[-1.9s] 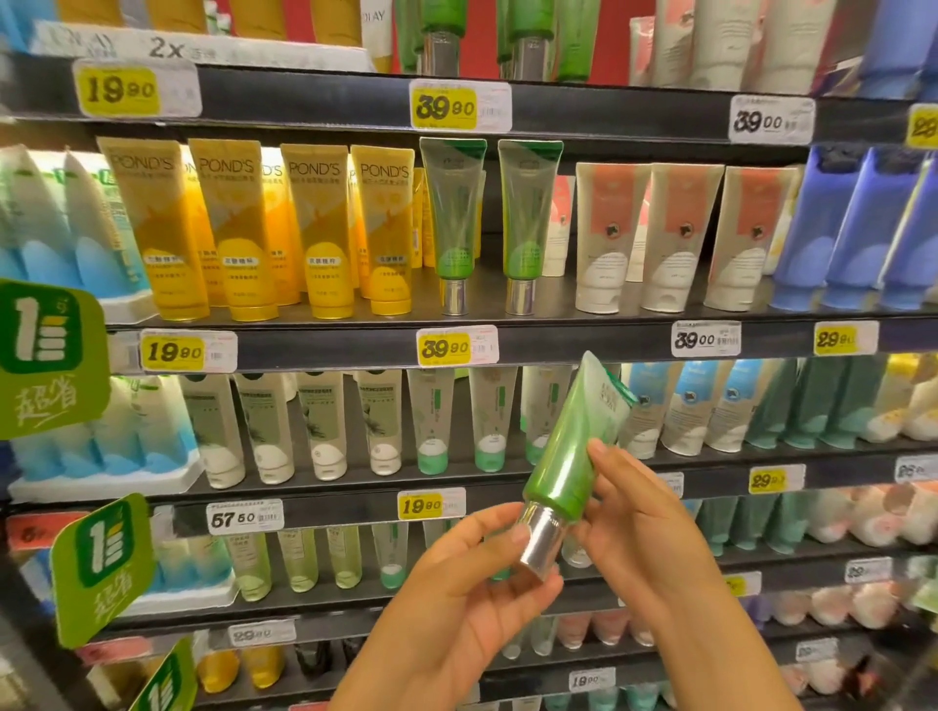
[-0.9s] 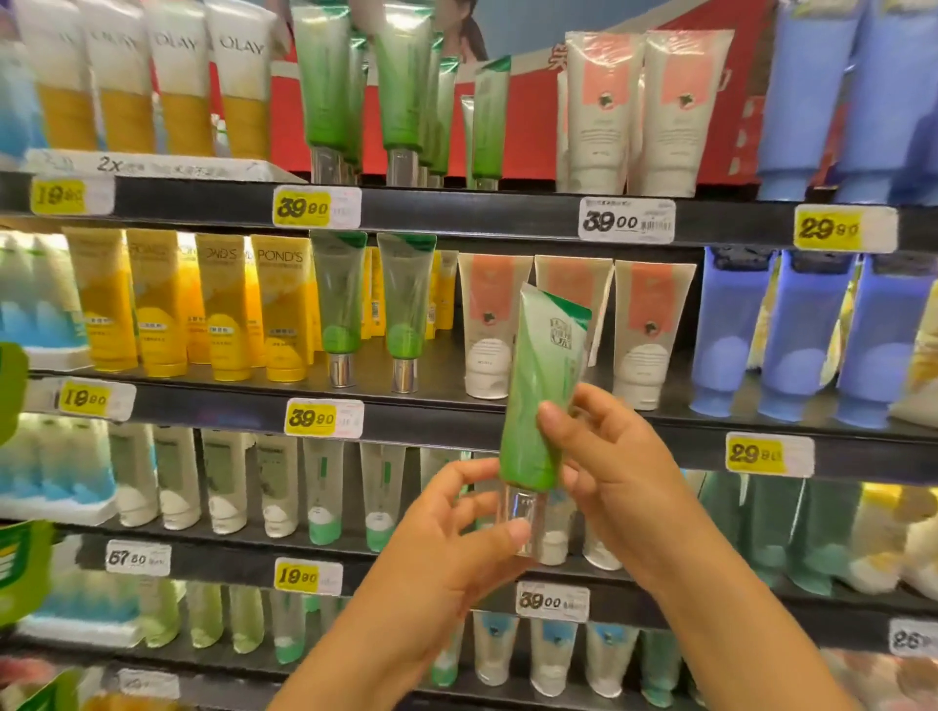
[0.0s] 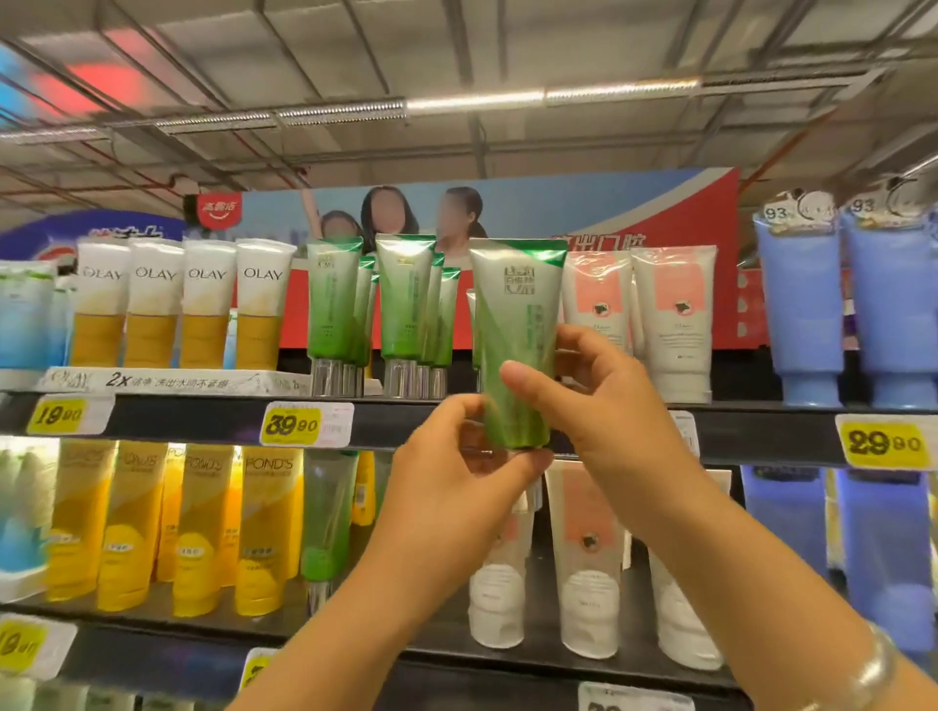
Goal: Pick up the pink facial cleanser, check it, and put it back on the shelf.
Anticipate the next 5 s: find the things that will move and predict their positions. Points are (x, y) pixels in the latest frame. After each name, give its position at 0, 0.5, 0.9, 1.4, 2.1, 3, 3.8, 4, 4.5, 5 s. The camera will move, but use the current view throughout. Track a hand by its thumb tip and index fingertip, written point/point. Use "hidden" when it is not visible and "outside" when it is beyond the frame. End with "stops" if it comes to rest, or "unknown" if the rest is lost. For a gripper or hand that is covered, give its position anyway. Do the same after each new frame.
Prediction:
green facial cleanser tube with silver cap: (517, 359) (485, 297) (476, 311) (474, 313) (472, 322) stops
pink and white facial cleanser tube: (598, 311) (598, 311) (599, 326) (600, 324) (566, 322) outside outside outside outside outside
left hand: (548, 452)/(526, 412) (510, 352)/(482, 332) (501, 359)/(485, 352) (498, 363)/(483, 356) (524, 411)/(514, 383) outside outside outside outside outside
right hand: (503, 365)/(515, 333) (590, 344)/(616, 310) (571, 358)/(607, 346) (566, 356)/(611, 343) (523, 382)/(561, 336) outside outside outside outside outside

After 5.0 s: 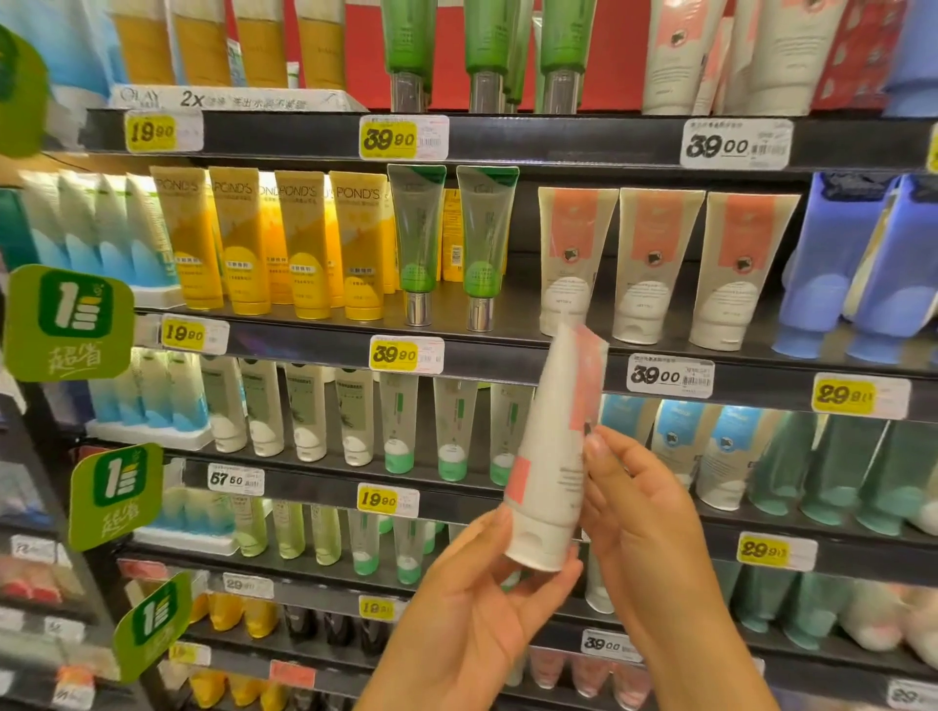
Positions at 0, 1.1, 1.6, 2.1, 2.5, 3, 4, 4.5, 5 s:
pink and white facial cleanser tube: (555, 444) (563, 455) (553, 452) (564, 475) (565, 474) (546, 480) (467, 503) (486, 532) (595, 375)
left hand: (547, 544)/(561, 505) (530, 538)/(533, 504) (522, 527)/(563, 520) (517, 529)/(544, 521) (520, 532)/(577, 537) (554, 553)/(515, 529) (452, 576)/(455, 547) (442, 570)/(502, 565) (558, 453)/(583, 425)
right hand: (587, 446)/(566, 424) (579, 454)/(555, 434) (579, 459)/(569, 437) (575, 462)/(538, 456) (599, 457)/(555, 441) (567, 471)/(529, 470) (500, 519)/(481, 485) (517, 502)/(497, 495) (606, 377)/(599, 358)

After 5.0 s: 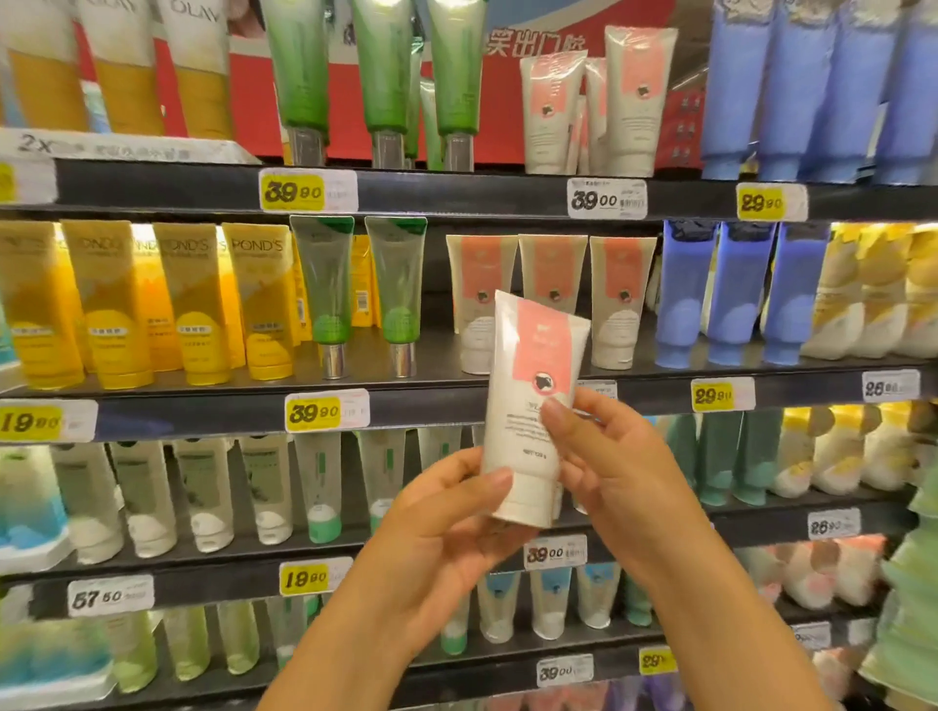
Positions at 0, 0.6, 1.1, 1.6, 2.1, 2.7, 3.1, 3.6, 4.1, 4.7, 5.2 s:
pink and white facial cleanser tube: (532, 408) (618, 147) (569, 74) (566, 103) (564, 108) (562, 136) stops
pink and white facial cleanser tube: (638, 100) (638, 100) (638, 100) (628, 117) (626, 120) (673, 66) (609, 227) (541, 410) (517, 531) (582, 529) (615, 506)
left hand: (513, 489)/(527, 456) (642, 235)/(610, 174) (597, 125)/(566, 107) (590, 151)/(565, 134) (591, 153)/(558, 137) (617, 135)/(602, 128) (579, 285)/(573, 287) (510, 483)/(527, 473) (468, 621)/(504, 608) (553, 613)/(562, 593) (592, 574)/(616, 563)
right hand: (547, 409)/(531, 391) (631, 154)/(630, 130) (659, 112)/(673, 84) (617, 137)/(643, 120) (610, 133)/(627, 117) (650, 89)/(646, 76) (597, 256)/(583, 236) (528, 448)/(523, 417) (533, 535)/(507, 525) (594, 531)/(565, 519) (639, 507)/(611, 500)

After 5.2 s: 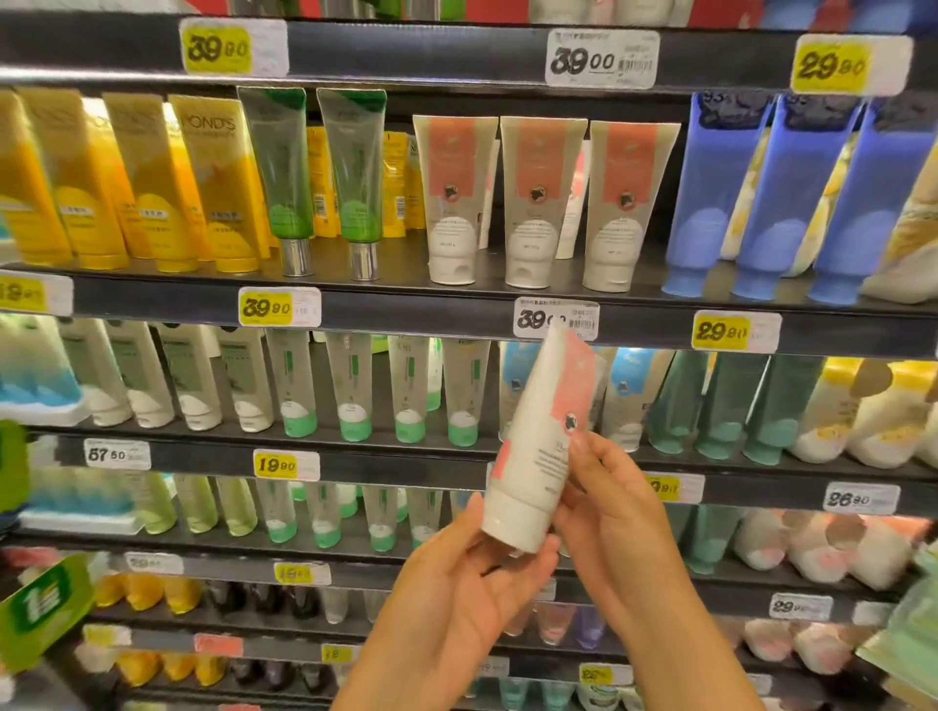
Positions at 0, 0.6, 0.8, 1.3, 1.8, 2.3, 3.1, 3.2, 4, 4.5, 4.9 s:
pink and white facial cleanser tube: (542, 437) (552, 452) (543, 458) (534, 453) (528, 472) (537, 465) (530, 466) (525, 470) (502, 453) (548, 481) (613, 429)
left hand: (490, 501)/(535, 496) (507, 510)/(547, 507) (502, 523)/(538, 522) (483, 517)/(527, 523) (497, 549)/(503, 513) (481, 513)/(518, 513) (512, 538)/(490, 490) (511, 544)/(488, 491) (473, 546)/(466, 486) (528, 529)/(533, 517) (621, 526)/(584, 477)
right hand: (568, 441)/(550, 431) (572, 445)/(528, 432) (564, 451)/(523, 432) (552, 460)/(543, 443) (535, 469)/(516, 451) (562, 455)/(521, 442) (542, 451)/(501, 453) (534, 452)/(499, 451) (521, 472)/(503, 433) (572, 474)/(544, 450) (644, 455)/(607, 421)

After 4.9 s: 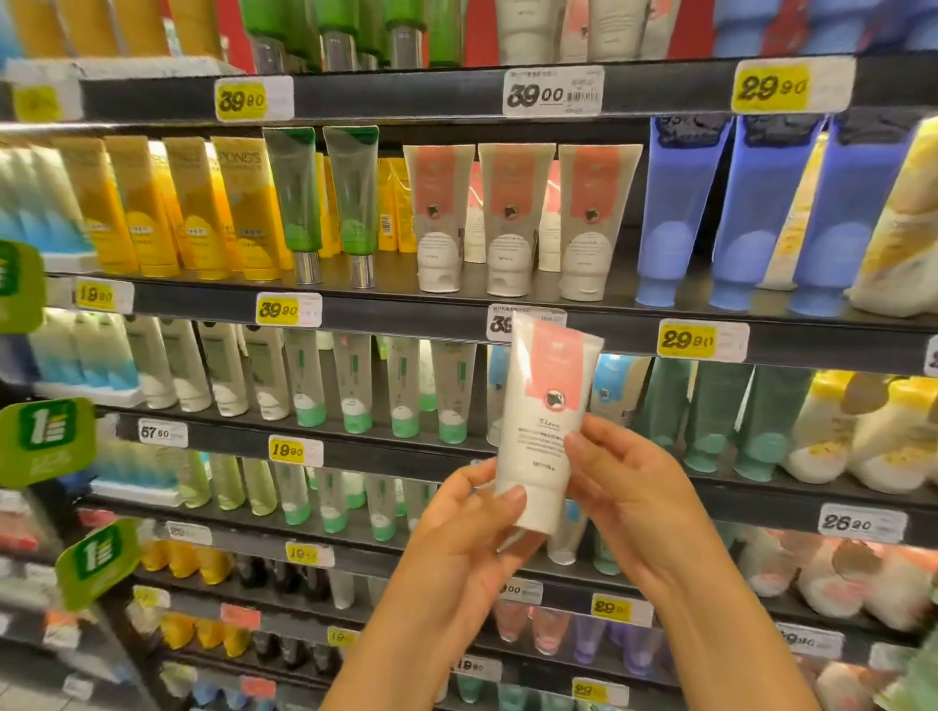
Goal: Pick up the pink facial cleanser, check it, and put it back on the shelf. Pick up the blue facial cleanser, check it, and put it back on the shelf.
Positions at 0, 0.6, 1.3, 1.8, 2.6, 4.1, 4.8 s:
pink and white facial cleanser tube: (542, 419) (631, 326) outside outside outside (617, 42) (617, 42)
blue facial cleanser tube: (744, 25) (744, 25) (744, 25) (744, 25) outside (746, 280) (678, 473)
left hand: (530, 502)/(521, 464) (637, 423)/(591, 370) (698, 74)/(671, 14) outside (653, 22)/outside (689, 394)/(679, 371) (627, 585)/(653, 574)
right hand: (563, 442)/(544, 413) (644, 360)/(626, 314) (668, 3)/outside outside (712, 15)/outside (683, 361)/(719, 316) (676, 494)/(666, 469)

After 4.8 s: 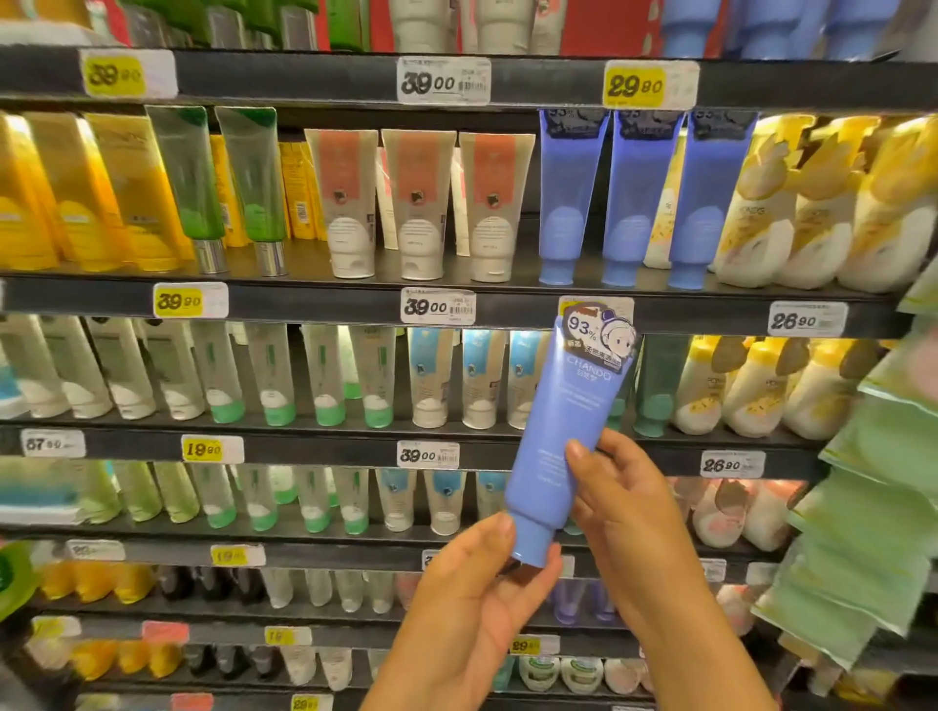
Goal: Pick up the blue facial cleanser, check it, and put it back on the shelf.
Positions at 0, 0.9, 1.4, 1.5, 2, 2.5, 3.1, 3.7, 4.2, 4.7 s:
blue facial cleanser tube: (566, 428) (355, 558) (445, 531) (475, 522) (571, 501) (547, 499) (535, 517) (528, 494) (534, 515) (545, 491)
left hand: (520, 528)/(547, 518) (329, 666)/(405, 640) (391, 613)/(444, 601) (414, 602)/(464, 605) (489, 601)/(512, 562) (484, 615)/(494, 564) (474, 600)/(521, 591) (491, 606)/(497, 564) (504, 596)/(482, 533) (499, 589)/(481, 523)
right hand: (562, 446)/(558, 426) (398, 574)/(427, 529) (480, 520)/(454, 490) (520, 512)/(484, 478) (577, 513)/(539, 474) (555, 522)/(537, 485) (558, 518)/(514, 496) (542, 505)/(512, 468) (543, 489)/(506, 510) (552, 492)/(519, 477)

